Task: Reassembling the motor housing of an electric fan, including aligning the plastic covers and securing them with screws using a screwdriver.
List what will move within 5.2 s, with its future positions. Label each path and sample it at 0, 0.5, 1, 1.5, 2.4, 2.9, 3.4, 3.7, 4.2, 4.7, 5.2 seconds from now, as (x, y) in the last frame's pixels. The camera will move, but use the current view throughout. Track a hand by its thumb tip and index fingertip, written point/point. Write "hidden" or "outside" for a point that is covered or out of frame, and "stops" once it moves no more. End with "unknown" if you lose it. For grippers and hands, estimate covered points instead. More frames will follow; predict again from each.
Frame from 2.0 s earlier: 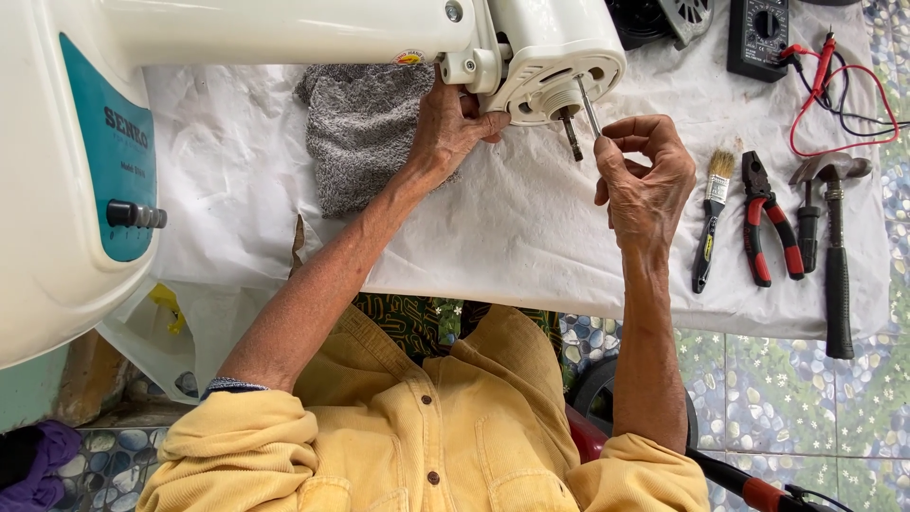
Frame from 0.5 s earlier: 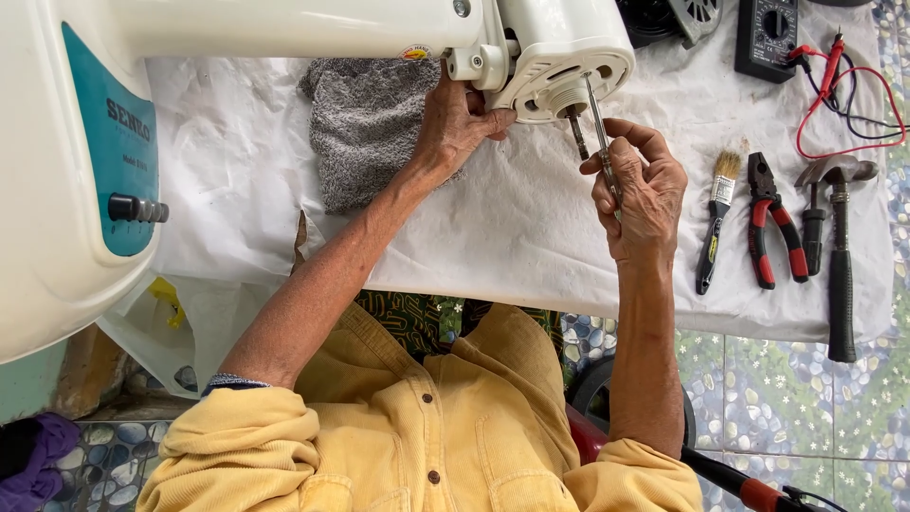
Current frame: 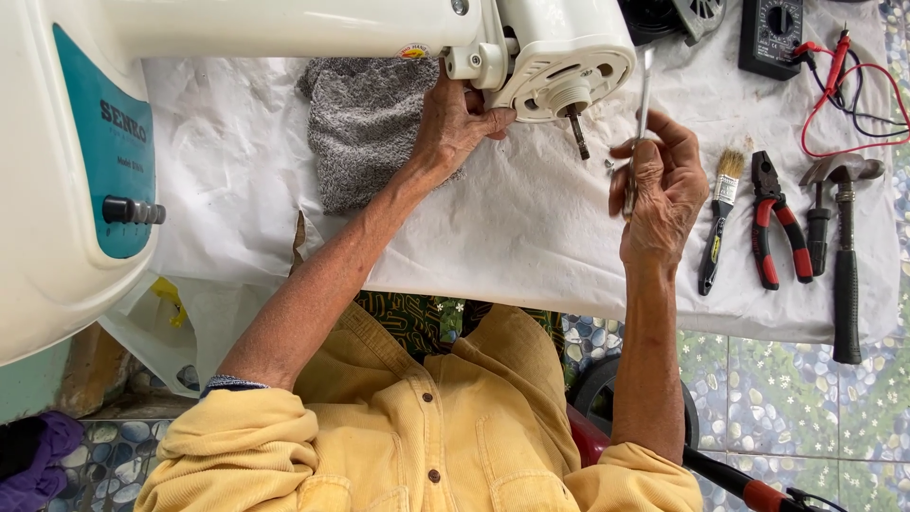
white round vented motor cover: (564, 82) (568, 83) (568, 84) (568, 81) (580, 91) (580, 90) (583, 93) (584, 91) (582, 84) (616, 67) (572, 82)
clear-handled screwdriver: (640, 135) (676, 55) (663, 45) (660, 46) (654, 76) (657, 70) (657, 73) (659, 68) (664, 65) (666, 67) (691, 46)
left hand: (515, 116)/(485, 68) (516, 114)/(489, 66) (518, 114)/(485, 69) (496, 110)/(477, 103) (596, 51)/(621, 6) (609, 46)/(624, 8) (616, 43)/(624, 11) (614, 46)/(621, 12) (586, 76)/(632, 56) (625, 42)/(628, 52) (622, 116)/(607, 120)
right hand: (644, 139)/(642, 120) (627, 66)/(654, 51) (617, 62)/(645, 58) (616, 60)/(643, 46) (628, 73)/(639, 60) (624, 74)/(634, 64) (625, 77)/(634, 66) (620, 77)/(634, 64) (629, 67)/(640, 60) (635, 70)/(643, 62) (672, 57)/(654, 62)

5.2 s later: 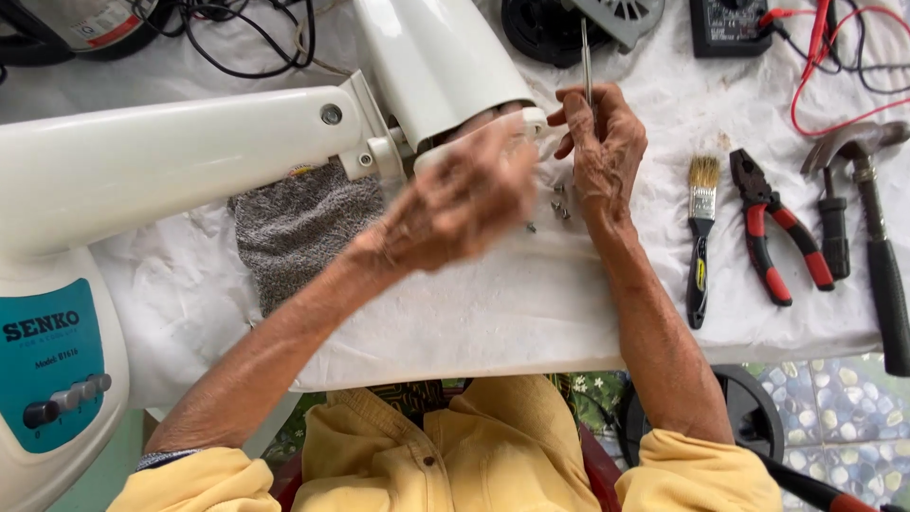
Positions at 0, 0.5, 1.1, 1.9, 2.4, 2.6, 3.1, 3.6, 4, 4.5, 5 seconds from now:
white round vented motor cover: (481, 137) (490, 188) (497, 181) (482, 147) (478, 144) (485, 141) (489, 140) stops
clear-handled screwdriver: (587, 78) (598, 88) (610, 177) stops
left hand: (527, 173)/(515, 178) (529, 291)/(555, 285) (429, 221)/(425, 210) (402, 192)/(337, 153) (376, 181)/(346, 163) (416, 192)/(368, 149) (420, 192)/(369, 142) (420, 187)/(371, 139) (420, 188)/(363, 135) (356, 233)/(353, 213) (166, 225)/(124, 174)
right hand: (573, 93)/(561, 96) (597, 100)/(604, 79) (520, 159)/(526, 130) (518, 138)/(537, 117) (506, 138)/(543, 109) (509, 137)/(535, 106) (513, 130)/(543, 104) (510, 135)/(541, 111) (509, 138)/(541, 112) (513, 139)/(538, 113) (502, 143)/(544, 106)

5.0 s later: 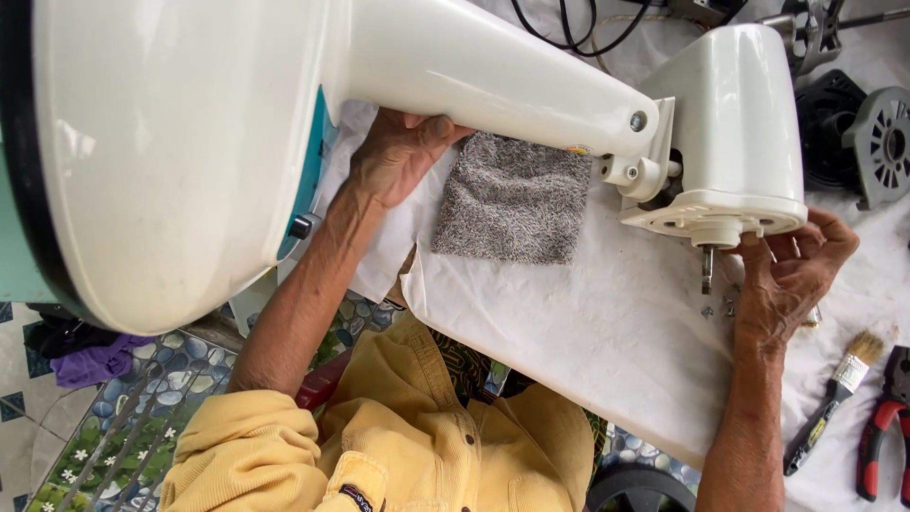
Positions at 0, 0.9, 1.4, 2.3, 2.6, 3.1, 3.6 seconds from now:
white Senko electric fan: (434, 60) (442, 49) (446, 54) (446, 54) (443, 56) (430, 52) (460, 24)
white round vented motor cover: (714, 219) (720, 236) (727, 230) (723, 222) (722, 213) (722, 213) (751, 222)
left hand: (445, 128)/(440, 66) (442, 108)/(450, 41) (446, 104)/(454, 41) (444, 118)/(452, 52) (444, 119)/(452, 53) (393, 110)/(400, 37) (424, 58)/outside
right hand: (745, 226)/(806, 219) (764, 223)/(817, 178) (775, 238)/(803, 230) (776, 212)/(823, 194) (781, 207)/(819, 182) (769, 214)/(822, 147) (811, 218)/(839, 162)

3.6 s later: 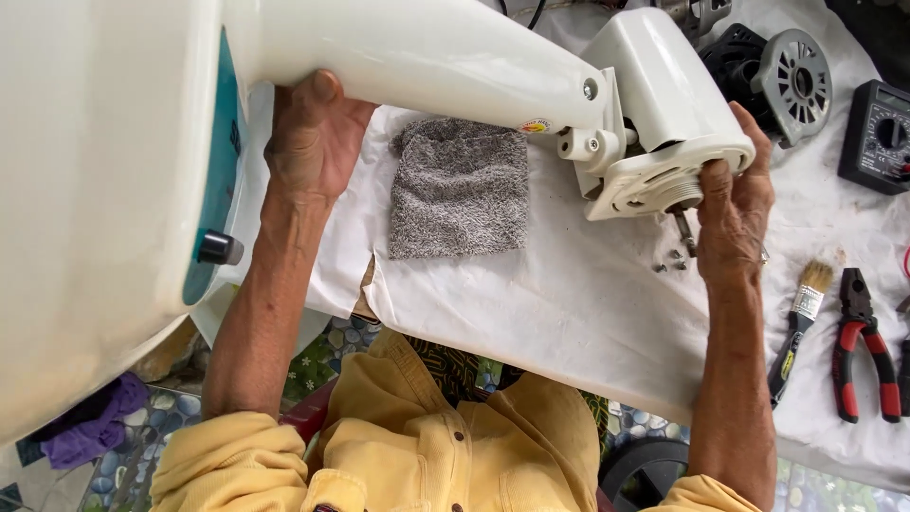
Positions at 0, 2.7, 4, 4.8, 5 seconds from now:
white Senko electric fan: (363, 43) hidden (302, 59) (328, 70) (326, 78)
white round vented motor cover: (671, 179) hidden (677, 110) stops
left hand: (328, 78)/(325, 18) (547, 124)/(543, 106) (586, 154)/(544, 73) (587, 194)/(558, 98) (591, 193)/(549, 99)

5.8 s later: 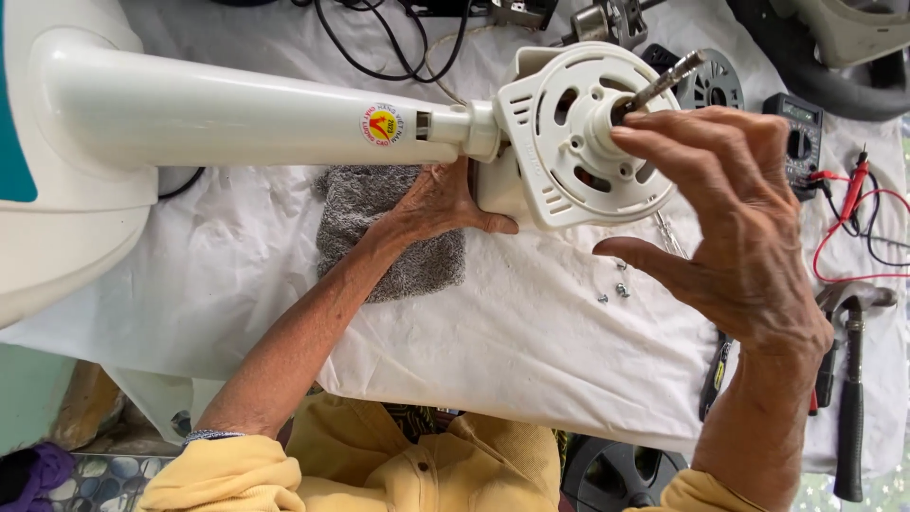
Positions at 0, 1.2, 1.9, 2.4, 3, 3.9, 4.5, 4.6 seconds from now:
white Senko electric fan: (227, 117) (222, 113) (231, 110) (241, 115) (245, 117) (235, 117) (249, 119) (247, 120)
white round vented motor cover: (594, 134) (586, 105) (570, 118) (570, 114) (587, 115) (620, 114) (598, 125) (598, 124)
left hand: (514, 234)/(485, 123) (515, 237)/(496, 132) (519, 235)/(497, 137) (520, 235)/(500, 137) (522, 235)/(501, 134) (517, 237)/(498, 138) (520, 237)/(500, 144) (520, 238)/(501, 147)
right hand: (590, 249)/(628, 130) (579, 205)/(614, 138) (559, 195)/(580, 142) (570, 182)/(587, 136) (591, 191)/(606, 148) (703, 199)/(671, 162) (563, 199)/(538, 20) (562, 200)/(537, 25)

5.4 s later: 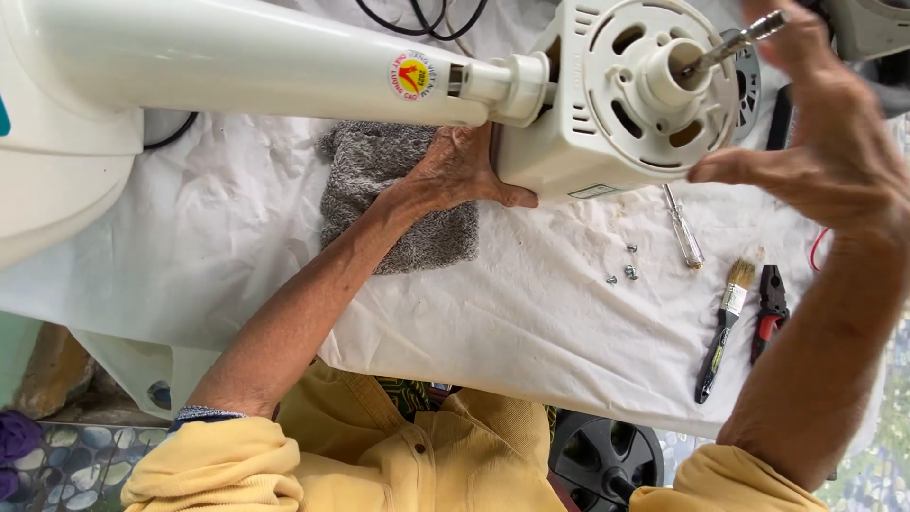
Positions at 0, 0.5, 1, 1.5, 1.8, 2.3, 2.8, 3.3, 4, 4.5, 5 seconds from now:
white Senko electric fan: (235, 57) (237, 53) (242, 59) (240, 52) (258, 63) (286, 65) (237, 58) (233, 52) (234, 55) (240, 54) (239, 67)
white round vented motor cover: (657, 85) (662, 83) (646, 97) (656, 99) (644, 125) stops
grey terry cloth: (398, 196) (398, 196) (398, 196) (398, 196) (398, 196) (398, 196) (398, 193) (548, 318) (682, 132) (696, 130) hidden
left hand: (532, 208)/(516, 109) (534, 208)/(516, 104) (534, 209)/(516, 104) (533, 208)/(512, 100) (531, 207)/(508, 104) (530, 205)/(515, 107) (529, 209)/(510, 101) (516, 209)/(504, 107) (520, 205)/(492, 106) (523, 204)/(495, 101) (524, 207)/(501, 101)
right hand: (685, 171)/outside (640, 177)/(679, 23) (608, 176)/(669, 49) (651, 172)/(701, 23) (799, 227)/(816, 198) (689, 323)/(694, 316) (458, 246)/(482, 246) (616, 322)/(635, 326) (591, 189)/(627, 161) (610, 177)/(643, 172) unknown

